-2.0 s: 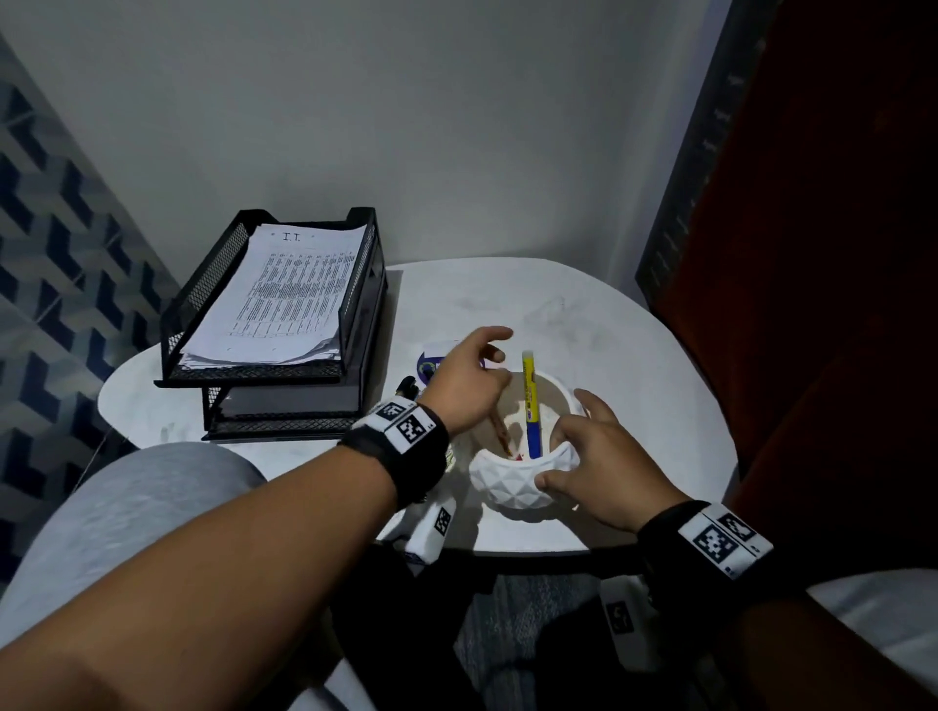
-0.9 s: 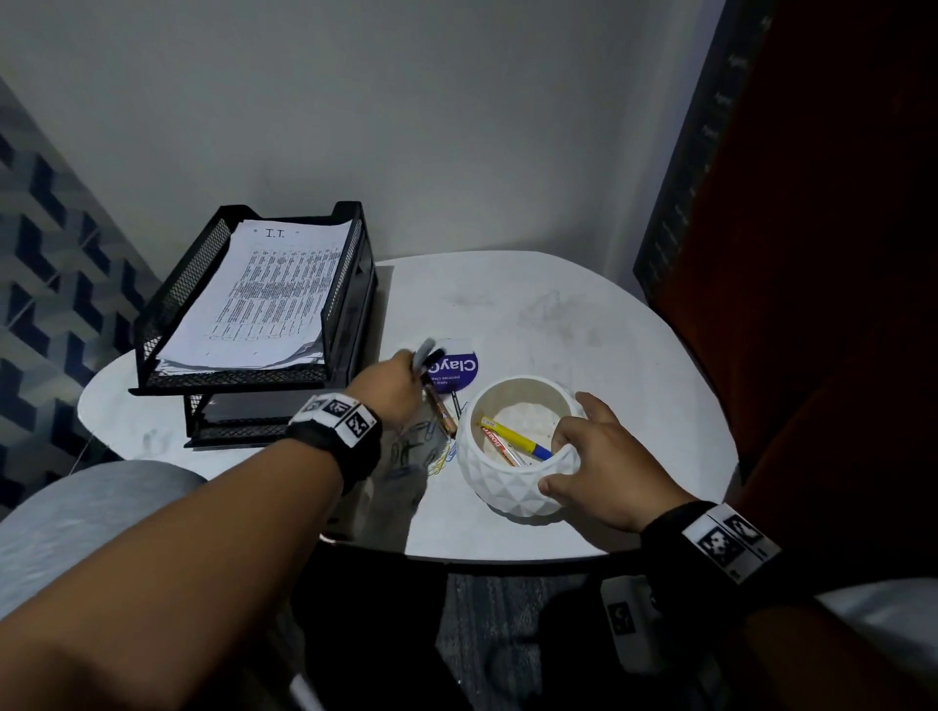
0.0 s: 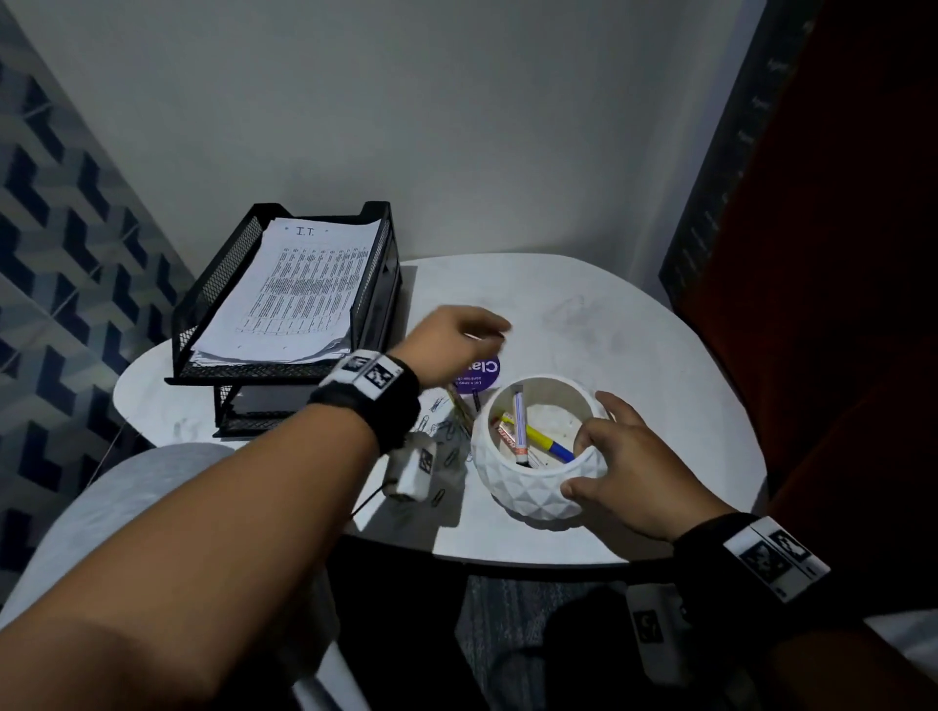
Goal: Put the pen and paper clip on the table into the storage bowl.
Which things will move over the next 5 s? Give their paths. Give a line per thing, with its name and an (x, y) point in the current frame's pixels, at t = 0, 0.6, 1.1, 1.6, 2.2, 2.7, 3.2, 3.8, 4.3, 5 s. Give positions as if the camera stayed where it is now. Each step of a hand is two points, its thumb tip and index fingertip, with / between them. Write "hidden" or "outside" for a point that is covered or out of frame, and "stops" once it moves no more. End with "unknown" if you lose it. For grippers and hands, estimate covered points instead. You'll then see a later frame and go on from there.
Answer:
brown marker with dark cap: (460, 402) (460, 402) (460, 402) (468, 350) (562, 424) stops
brown marker with black cap: hidden (427, 394) (482, 403) (463, 357) (551, 453) (553, 446) stops
colored paper clips: (465, 443) (465, 443) (465, 443) (465, 443) (465, 443) (465, 443) (465, 440) (461, 395) (528, 401) (460, 441)
left hand: (499, 348)/(509, 332) (418, 409)/(407, 392) (468, 419)/(472, 418) (464, 363)/(461, 351) (565, 413)/(563, 376) (432, 440)/(417, 411) (446, 452)/(448, 446) (469, 386)/(468, 385) (527, 397)/(540, 393) (416, 497)/(410, 469)
right hand: (567, 491)/(580, 465) (581, 496)/(592, 467) (579, 495)/(591, 468) (578, 500)/(590, 469) (572, 510)/(581, 478) (582, 488)/(590, 459) stops

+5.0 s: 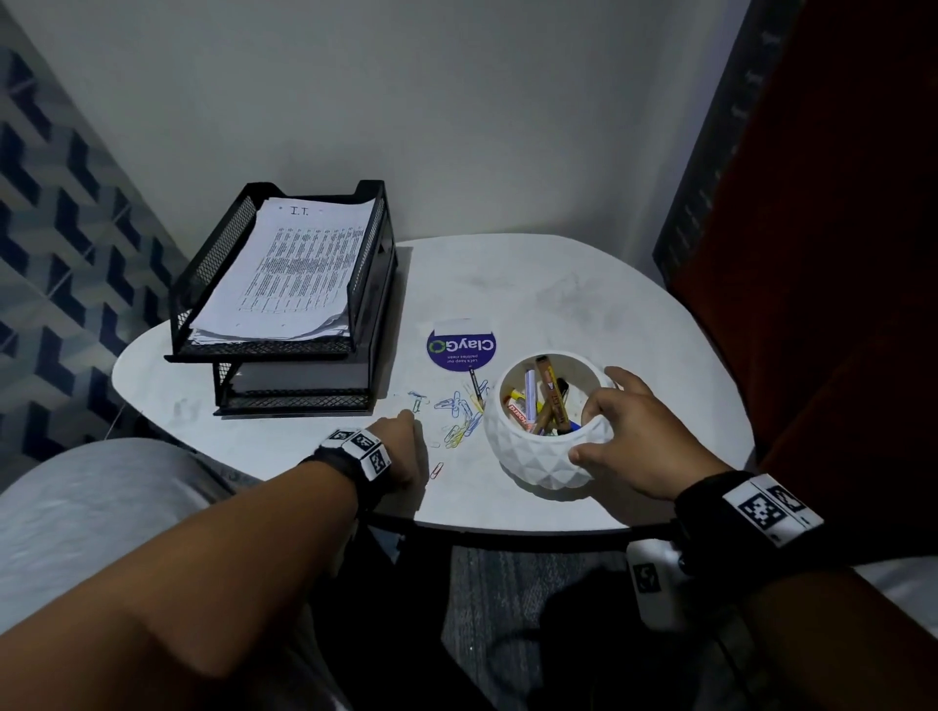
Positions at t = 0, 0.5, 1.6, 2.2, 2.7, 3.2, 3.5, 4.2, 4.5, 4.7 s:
colored paper clips: (457, 415) (461, 409) (538, 384) (468, 405) (468, 408) (451, 408) (509, 337) (480, 400) stops
left hand: (415, 469)/(409, 443) (456, 471)/(456, 441) (533, 382)/(547, 371) (427, 403)/(427, 391) (453, 418)/(453, 420) (437, 399)/(439, 410) (502, 329)/(503, 333) (441, 414)/(446, 391) (446, 490)/(436, 436) (449, 447)/(446, 445)

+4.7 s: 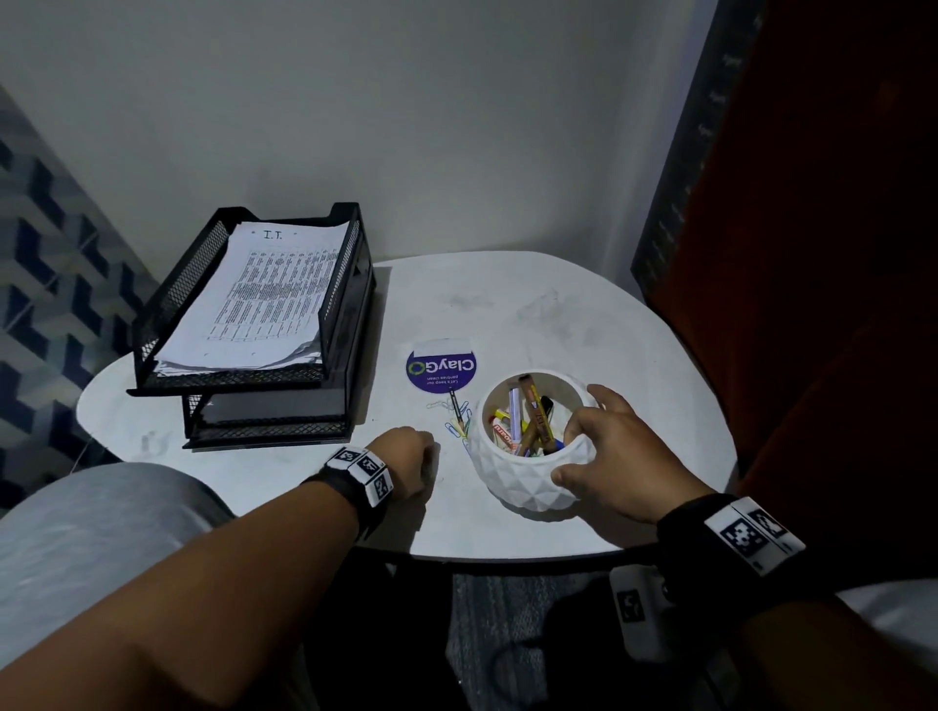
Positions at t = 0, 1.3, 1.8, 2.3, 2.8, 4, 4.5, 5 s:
colored paper clips: (459, 424) hidden (468, 430) (475, 433) (443, 444) hidden hidden hidden
left hand: (429, 473)/(425, 471) (514, 394)/(523, 379) (459, 435)/(465, 425) (476, 453)/(476, 451) (440, 440)/(443, 442) (442, 398)/(435, 389) (475, 433)/(473, 432) (435, 474)/(429, 477)
right hand: (559, 479)/(565, 451) (555, 478)/(564, 452) (574, 483)/(585, 455) (576, 480)/(584, 454) (571, 484)/(578, 456) (571, 470)/(580, 445) (580, 470)/(589, 446) (563, 478)/(571, 452)

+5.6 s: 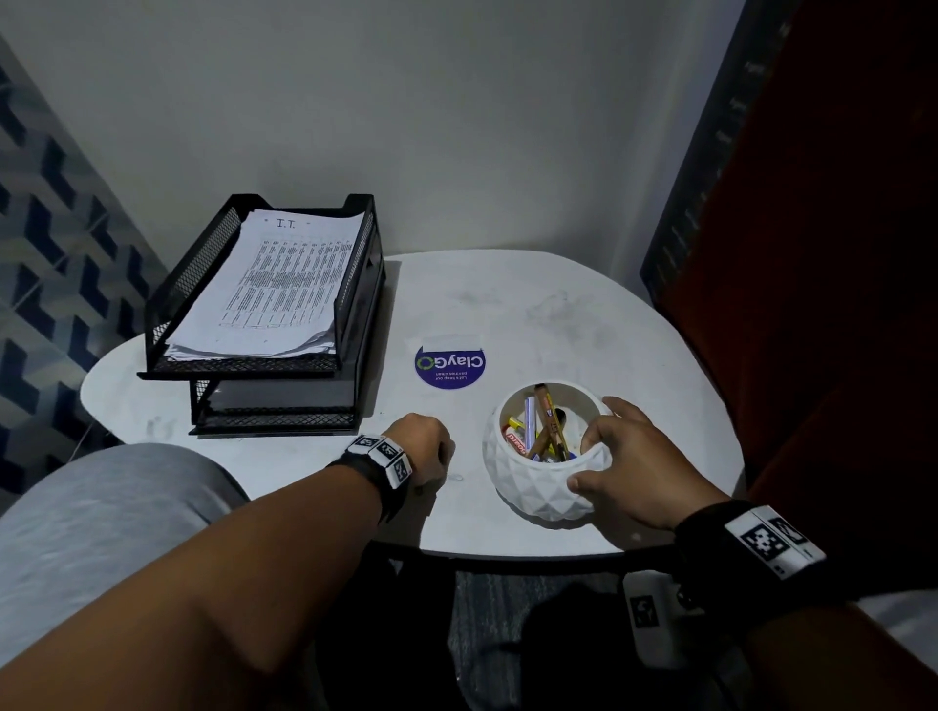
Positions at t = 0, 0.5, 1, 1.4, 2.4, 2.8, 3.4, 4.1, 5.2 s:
left hand: (432, 466)/(435, 472) (473, 375)/(475, 374) (507, 384)/(526, 374) (439, 493)/(416, 483) (456, 479)/(459, 480) (478, 388)/(476, 389) (460, 395)/(466, 386) (445, 470)/(437, 474) (445, 503)/(436, 493)
right hand: (574, 489)/(583, 462) (572, 479)/(579, 451) (573, 477)/(585, 449) (574, 480)/(591, 453) (585, 481)/(598, 454) (578, 481)/(591, 454) (589, 477)/(602, 449) (585, 475)/(595, 447) (576, 485)/(589, 458)

